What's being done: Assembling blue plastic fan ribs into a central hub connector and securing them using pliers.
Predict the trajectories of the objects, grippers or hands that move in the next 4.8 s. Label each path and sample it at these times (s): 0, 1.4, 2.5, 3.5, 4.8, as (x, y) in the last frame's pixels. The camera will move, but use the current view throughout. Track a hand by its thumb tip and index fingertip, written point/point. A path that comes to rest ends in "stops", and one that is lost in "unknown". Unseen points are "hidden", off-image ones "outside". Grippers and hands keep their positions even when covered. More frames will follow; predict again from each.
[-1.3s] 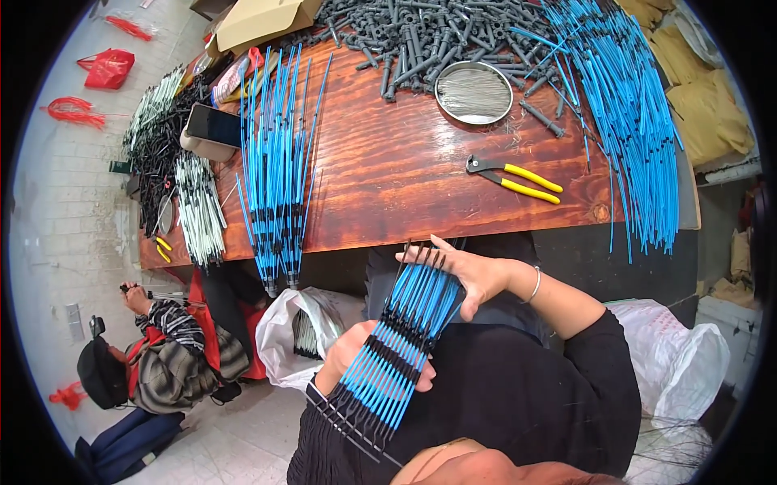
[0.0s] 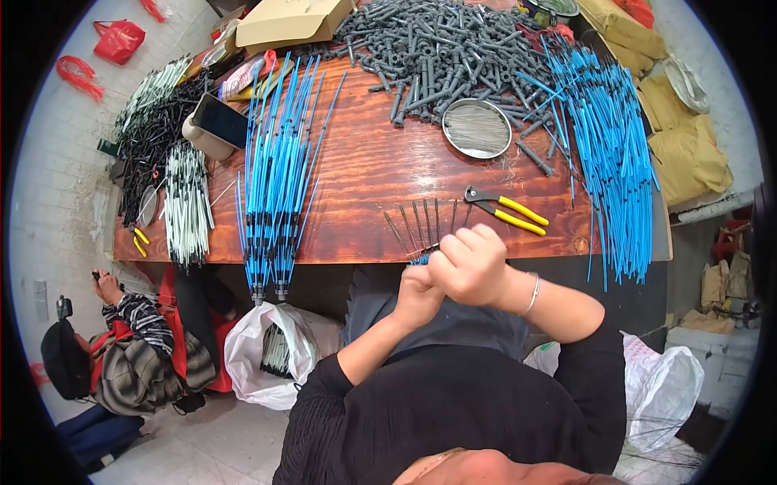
bundle of blue ribs with black joints: (422, 255) (433, 257) (430, 267) (431, 267) (453, 267)
left hand: (456, 283)/(453, 279) (443, 282)/(448, 251) (440, 288)/(449, 253) (434, 285)/(450, 252) (452, 280)/(459, 254)
right hand: (425, 269)/(452, 266) (443, 197)/(446, 194) (493, 216)/(488, 215) (479, 209)/(477, 209) (436, 283)/(434, 265)

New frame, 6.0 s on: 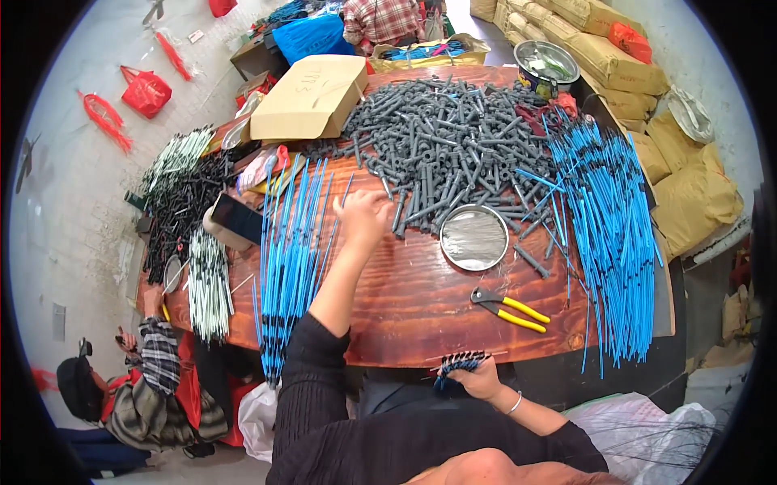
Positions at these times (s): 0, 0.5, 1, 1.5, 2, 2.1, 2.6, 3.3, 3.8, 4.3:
bundle of blue ribs with black joints: (459, 365) (460, 371) (438, 359) (419, 365) (416, 366) (416, 366) (416, 364) (412, 371) stops
gray plastic hub connector: hidden hidden (385, 315) (350, 337) (377, 343) (377, 344) (375, 348) (377, 351) (378, 356) (378, 364)
left hand: (391, 205)/(382, 199) (448, 158)/(443, 147) (373, 293)/(393, 297) (348, 340)/(351, 320) (364, 341)/(376, 326) (364, 342)/(376, 327) (365, 368)/(377, 329) (395, 369)/(378, 329) (393, 372)/(379, 335) (393, 380)/(378, 354)
right hand: (446, 374)/(444, 369) (449, 379)/(447, 372) (428, 369)/(425, 361) (408, 371)/(408, 369) unknown

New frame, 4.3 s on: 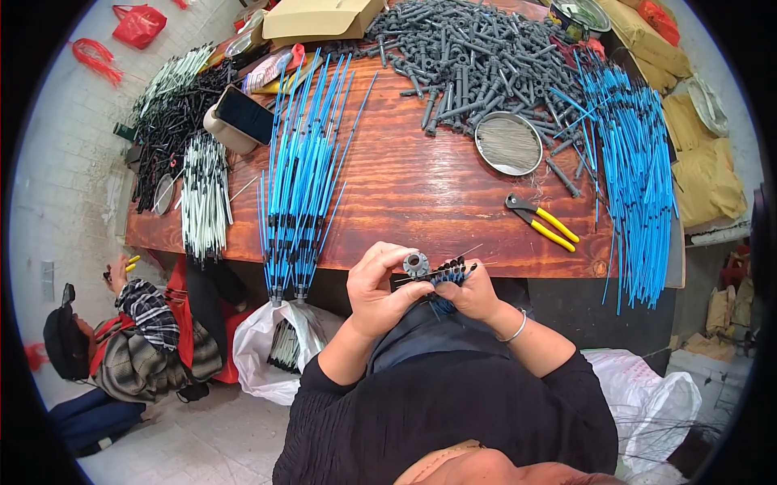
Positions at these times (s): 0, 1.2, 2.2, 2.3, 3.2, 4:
bundle of blue ribs with black joints: (444, 280) (439, 293) (439, 296) (436, 301) (428, 269) (422, 280)
gray plastic hub connector: (415, 264) (417, 294) (415, 302) (411, 307) (403, 252) (399, 266)
left hand: (431, 285)/(416, 252) (424, 311)/(427, 273) (412, 323)/(424, 289) (406, 324)/(422, 295) (408, 268)/(401, 239) (401, 270)/(399, 242)
right hand: (432, 286)/(429, 281) (439, 297)/(438, 293) (433, 309)/(437, 303) (429, 313)/(435, 308) (433, 272)/(429, 259) (433, 281)/(432, 276)

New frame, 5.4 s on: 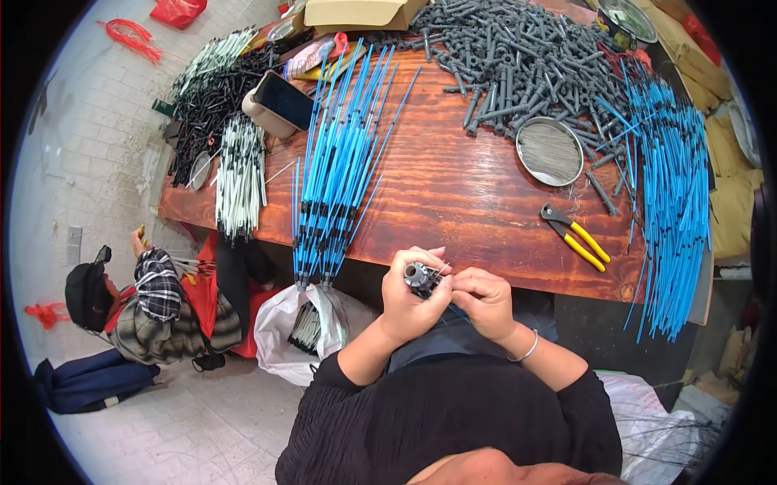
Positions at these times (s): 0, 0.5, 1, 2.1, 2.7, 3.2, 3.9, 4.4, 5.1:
bundle of blue ribs with black joints: (435, 290) (427, 296) (400, 306) (444, 318) (443, 320) (446, 322) (433, 310) (433, 313) (439, 316)
gray plastic hub connector: (418, 275) (409, 286) (374, 292) (438, 318) (437, 320) (440, 321) (419, 308) (425, 310) (434, 313)
yellow-handled pliers: (572, 234) (572, 234) (575, 239) (498, 307) (500, 324) (502, 330) (520, 278) (491, 313) (499, 337)
left hand: (448, 276)/(434, 262) (441, 291)/(430, 281) (401, 283)/(392, 287) (471, 332)/(463, 293) (468, 358)/(466, 304) (467, 362)/(468, 305) (447, 340)/(436, 306) (451, 350)/(450, 299) (459, 356)/(461, 300)
right hand: (449, 296)/(448, 290) (445, 303)/(443, 300) (588, 254)/(586, 232) (532, 308)/(520, 284) (519, 360)/(518, 334) (532, 378)/(524, 347) (518, 308)/(516, 280) (528, 320)/(503, 288) (523, 338)/(515, 300)

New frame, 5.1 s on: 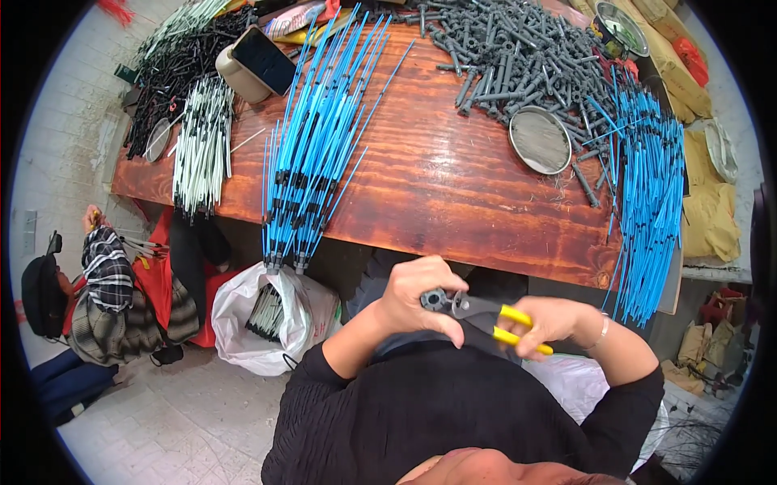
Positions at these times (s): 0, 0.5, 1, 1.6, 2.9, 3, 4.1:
bundle of blue ribs with black joints: (438, 302) (441, 300) (446, 310) (458, 305) (446, 291) (446, 291) (445, 307)
gray plastic hub connector: (432, 299) (435, 299) (439, 308) (451, 304) (429, 292) (429, 292) (434, 308)
yellow-handled pliers: (498, 323) (500, 323) (499, 325) (508, 303) (496, 303) stops
left hand: (461, 344)/(460, 285) (466, 336)/(461, 288) (476, 334)/(469, 301) (491, 328)/(473, 293) (472, 330)/(453, 264) (472, 331)/(453, 265) (460, 353)/(466, 279)
right hand: (517, 323)/(511, 285) (517, 350)/(514, 335) (525, 359)/(511, 329) (527, 307)/(529, 281) (511, 310)/(514, 293) (512, 310)/(515, 294) (510, 301)/(511, 282)

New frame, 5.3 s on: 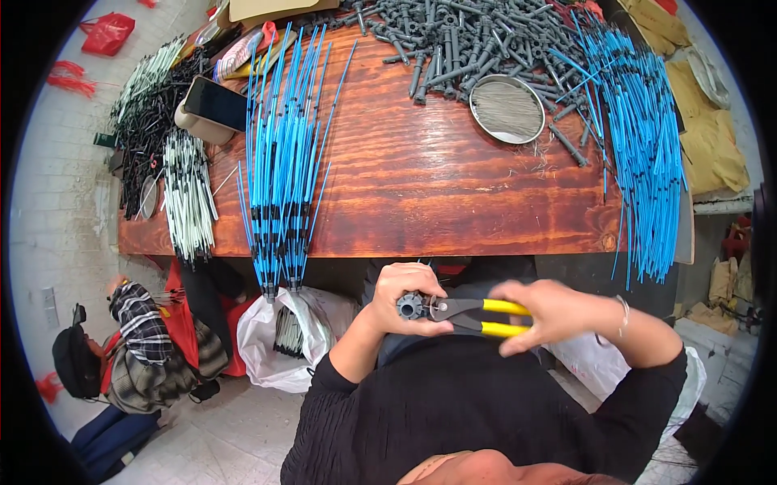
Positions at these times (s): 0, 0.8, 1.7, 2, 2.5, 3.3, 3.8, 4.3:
bundle of blue ribs with black joints: (419, 306) (425, 296) (435, 298) (435, 298) (392, 284) (534, 286) (448, 266) (425, 288)
gray plastic hub connector: (410, 307) (415, 299) (426, 307) (424, 307) (313, 284) (380, 265) hidden hidden
yellow-handled pliers: (478, 316) (489, 291) (490, 294) (493, 298) (503, 245) (564, 193) stops
left hand: (454, 334)/(443, 294) (453, 319)/(445, 291) (471, 314)/(448, 290) (465, 316)/(446, 293) (367, 279)/(351, 269) (366, 246)/(385, 247) (423, 305)/(435, 266) (414, 309)/(410, 281)
right hand: (506, 358)/(509, 343) (512, 293)/(515, 259) (508, 297)/(523, 281) (510, 312)/(528, 299) (519, 260)/(519, 240) (509, 323)/(502, 290) (451, 301)/(447, 283) (436, 311)/(435, 296)

